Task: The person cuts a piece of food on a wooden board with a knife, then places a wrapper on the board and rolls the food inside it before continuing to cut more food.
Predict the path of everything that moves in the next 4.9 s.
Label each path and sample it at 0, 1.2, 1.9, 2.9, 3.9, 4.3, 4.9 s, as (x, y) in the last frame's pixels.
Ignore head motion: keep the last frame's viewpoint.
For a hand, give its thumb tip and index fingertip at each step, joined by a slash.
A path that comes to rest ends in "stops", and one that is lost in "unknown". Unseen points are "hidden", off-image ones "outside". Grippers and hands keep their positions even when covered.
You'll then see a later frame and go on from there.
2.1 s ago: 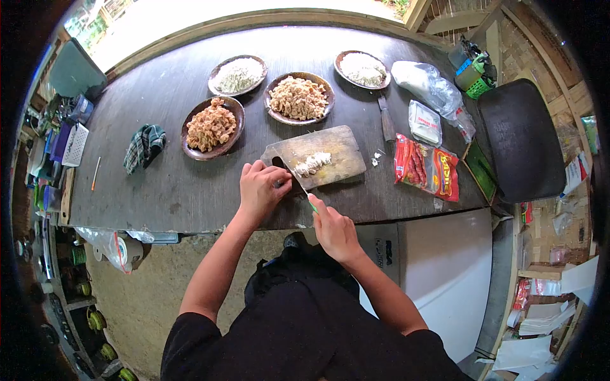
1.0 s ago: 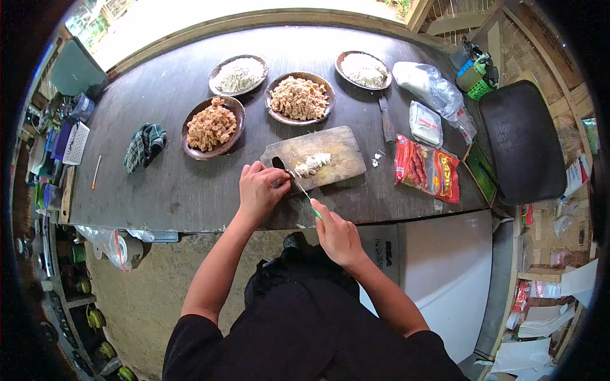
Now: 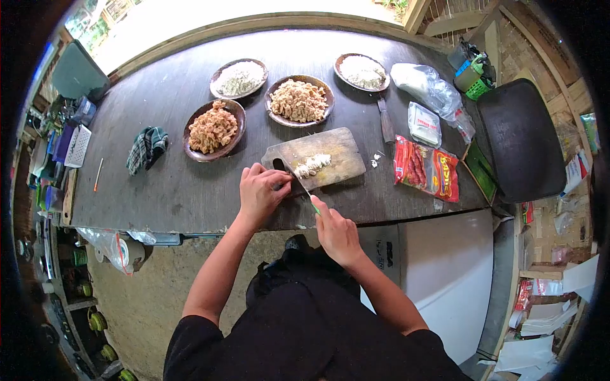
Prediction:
green-handled knife: (304, 188) (299, 186) (297, 185) (324, 172) (315, 188) (315, 184) (316, 182)
pile of chopped white food: (314, 164) (314, 164) (314, 164) (326, 159) stops
left hand: (289, 184)/(286, 181) (288, 184)/(286, 179) (287, 184)/(285, 180) (290, 183)/(289, 180) (297, 178)/(296, 173) stops
right hand: (318, 218)/(314, 197) (316, 217)/(311, 195) (314, 216)/(309, 194) (334, 201)/(335, 180) (328, 219)/(325, 197) (327, 215)/(326, 194) (327, 212)/(325, 190)

